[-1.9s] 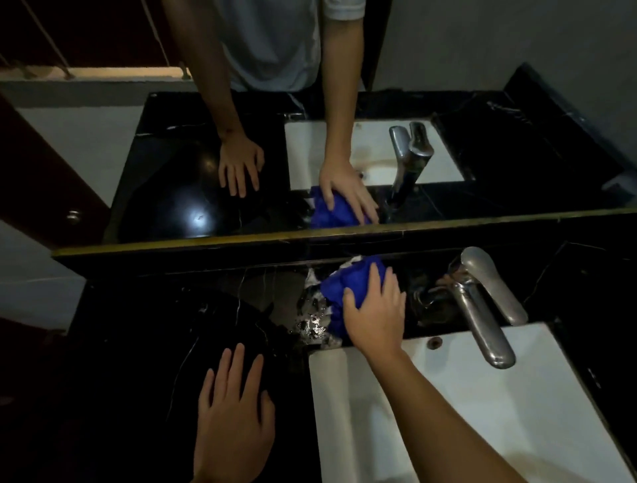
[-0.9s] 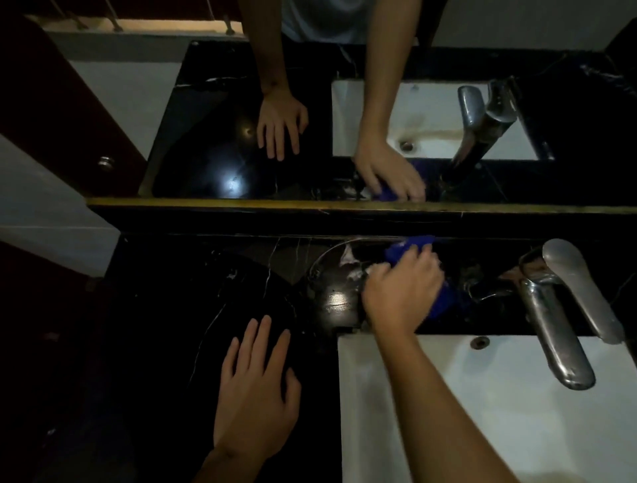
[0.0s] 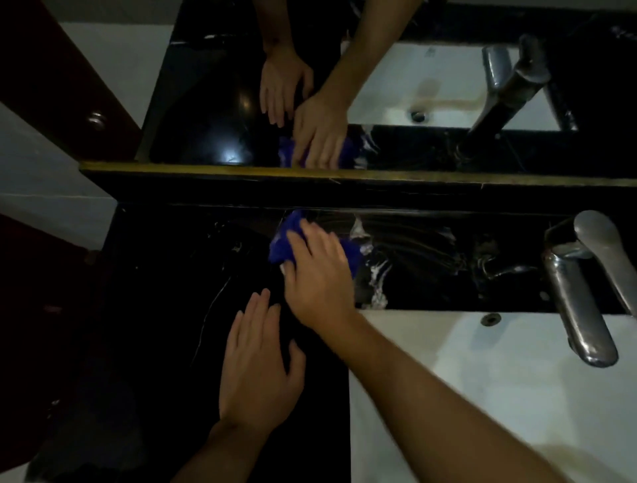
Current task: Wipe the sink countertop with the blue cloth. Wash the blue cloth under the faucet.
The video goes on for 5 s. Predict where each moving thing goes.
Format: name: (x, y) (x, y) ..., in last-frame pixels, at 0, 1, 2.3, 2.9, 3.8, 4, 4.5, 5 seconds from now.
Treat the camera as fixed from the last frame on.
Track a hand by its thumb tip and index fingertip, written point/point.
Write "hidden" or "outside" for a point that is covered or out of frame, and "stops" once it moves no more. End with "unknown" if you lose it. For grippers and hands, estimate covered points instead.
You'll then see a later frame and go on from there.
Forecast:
blue cloth: (309, 249) (465, 234) (311, 221) (277, 261) outside outside outside outside
left hand: (289, 342)/(273, 309) (287, 340)/(266, 307) (288, 334)/(264, 296) (261, 347)/(234, 318) outside outside/(311, 471) outside outside
right hand: (288, 266)/(293, 236) (445, 271)/(461, 232) (319, 238)/(305, 215) (294, 292)/(270, 263) outside outside outside outside

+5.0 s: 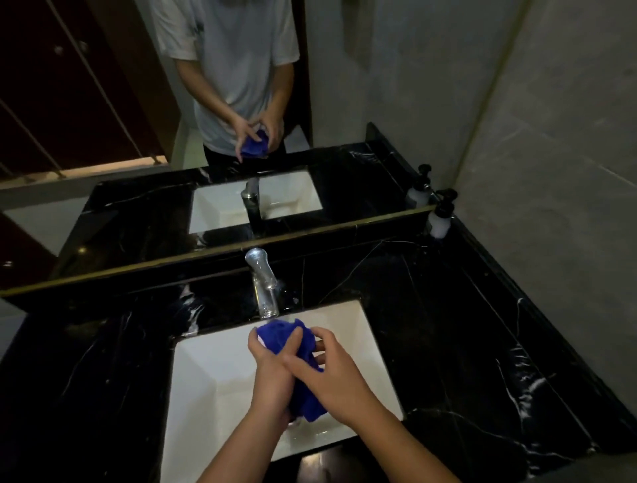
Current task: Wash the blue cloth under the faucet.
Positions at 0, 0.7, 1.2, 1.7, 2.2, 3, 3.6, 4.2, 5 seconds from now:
blue cloth: (295, 359) (269, 361) (273, 362) (294, 382) (285, 382) (280, 386) (273, 345) (279, 335) (275, 345)
left hand: (302, 332)/(271, 322) (241, 321)/(224, 315) (288, 352)/(228, 315) (294, 360)/(259, 311) (247, 357)/(238, 334) (268, 358)/(235, 334) (252, 329)/(235, 314) (261, 323)/(236, 313) (261, 325)/(240, 307)
right hand: (285, 353)/(303, 329) (253, 386)/(276, 321) (291, 341)/(293, 316) (305, 345)/(296, 349) (311, 334)/(309, 342) (294, 368)/(303, 360) (285, 310)/(306, 276) (262, 283)/(240, 249) (273, 329)/(288, 319)

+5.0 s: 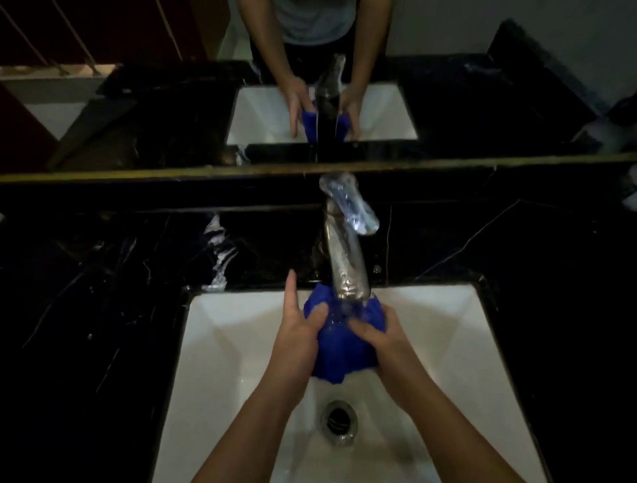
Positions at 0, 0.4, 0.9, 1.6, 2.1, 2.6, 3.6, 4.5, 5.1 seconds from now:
blue cloth: (342, 337) (342, 333) (338, 337) (350, 341) (350, 340) (349, 343) (347, 328) (353, 359) (339, 341)
left hand: (324, 302)/(293, 265) (319, 307)/(322, 291) (308, 301)/(316, 289) (320, 302)/(320, 287) (321, 298)/(314, 277) (323, 303)/(316, 283) (345, 316)/(346, 289) (327, 320)/(342, 332) (332, 312)/(332, 331)
right hand: (345, 314)/(362, 297) (346, 319)/(338, 303) (366, 275)/(392, 223) (339, 214)/(324, 178) (338, 212)/(324, 180) (340, 215)/(326, 182) (342, 290)/(335, 293) (357, 308)/(347, 308) (338, 309)/(333, 317)

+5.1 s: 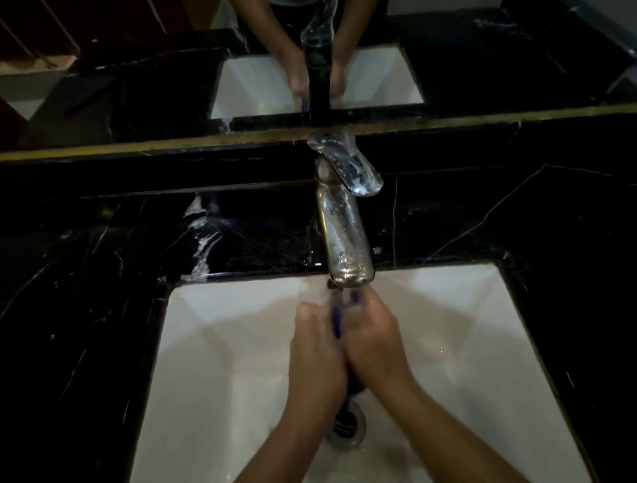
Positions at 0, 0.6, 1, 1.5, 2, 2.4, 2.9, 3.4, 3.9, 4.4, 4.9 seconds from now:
blue cloth: (340, 334) (352, 321) (350, 336) (333, 330) (334, 306) (323, 306) (353, 305) (325, 315) (314, 315) (336, 350) (339, 349)
left hand: (332, 301)/(332, 323) (352, 297)/(345, 308) (343, 301)/(338, 305) (289, 299)/(289, 282) (285, 287)/(272, 252) (272, 278)/(260, 240) (302, 290)/(285, 251) (315, 302)/(276, 277) (317, 295)/(275, 267) (301, 337)/(303, 326) (298, 321)/(270, 298)
right hand: (339, 297)/(333, 306) (336, 290)/(336, 297) (336, 287)/(336, 297) (354, 286)/(361, 283) (376, 289)/(382, 260) (365, 283)/(371, 258) (400, 284)/(404, 255) (344, 296)/(360, 269) (346, 319)/(351, 276) (344, 319)/(347, 310) (346, 316)/(372, 270)

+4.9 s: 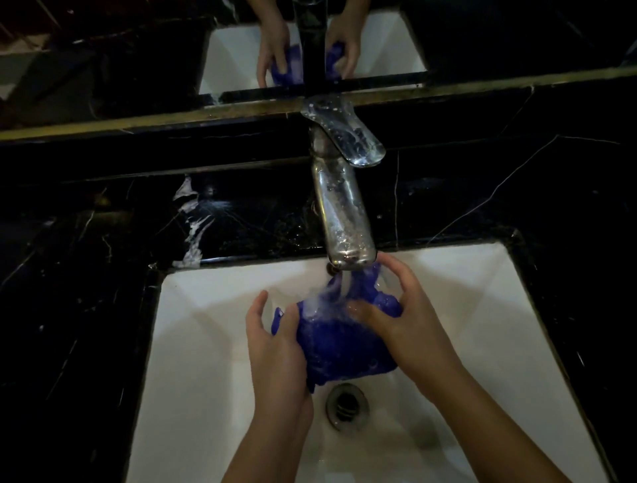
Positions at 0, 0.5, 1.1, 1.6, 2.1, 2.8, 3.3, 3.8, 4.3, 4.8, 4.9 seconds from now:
blue cloth: (339, 334) (335, 295) (293, 332) (349, 321) (384, 306) (342, 318) (319, 304) (341, 316) (356, 312) (354, 300) (324, 291)
left hand: (296, 306)/(267, 283) (305, 290)/(277, 242) (263, 315)/(243, 266) (303, 309)/(293, 268) (345, 285)/(343, 255) (323, 286)/(341, 279) (327, 273)/(337, 291) (325, 272)/(335, 271) (334, 275)/(338, 293) (340, 264)/(343, 284) (325, 261)/(331, 286)
right hand: (346, 299)/(373, 251) (375, 302)/(385, 257) (338, 291)/(345, 263) (395, 297)/(404, 259) (427, 264)/(434, 230) (350, 270)/(342, 260) (334, 271)/(322, 283) (339, 267)/(335, 277) (345, 268)/(341, 284) (345, 262)/(345, 279) (344, 265)/(333, 274)

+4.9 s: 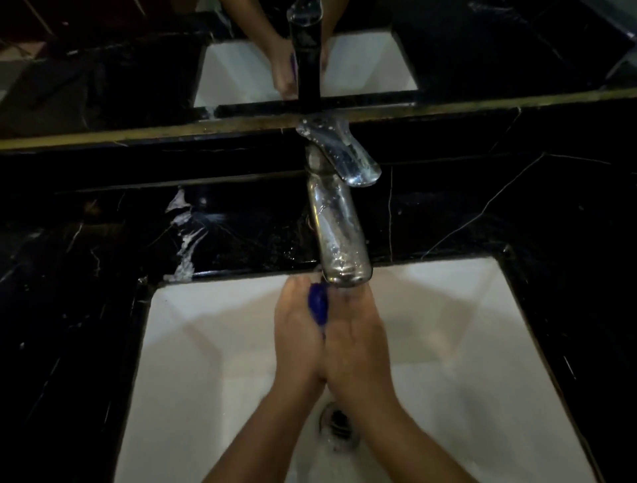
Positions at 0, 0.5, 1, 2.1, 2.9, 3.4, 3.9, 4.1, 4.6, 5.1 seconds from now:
blue cloth: (318, 307) (329, 316) (323, 318) (331, 348) (333, 324) (354, 361) (334, 343) (331, 346) (333, 352) (341, 366)
left hand: (319, 276)/(325, 301) (290, 263)/(277, 270) (337, 290)/(293, 263) (293, 321)/(280, 265) (314, 282)/(332, 288) (331, 296)/(338, 323) (315, 296)/(306, 262) (308, 297)/(302, 258) (296, 322)/(299, 273) (292, 297)/(298, 264)
right hand: (339, 281)/(328, 289) (339, 274)/(362, 265) (320, 343)/(340, 254) (351, 332)/(345, 295) (333, 287)/(327, 273) (325, 291)/(317, 324) (358, 331)/(335, 325) (353, 315)/(313, 320) (343, 355)/(362, 315) (342, 339)/(320, 351)

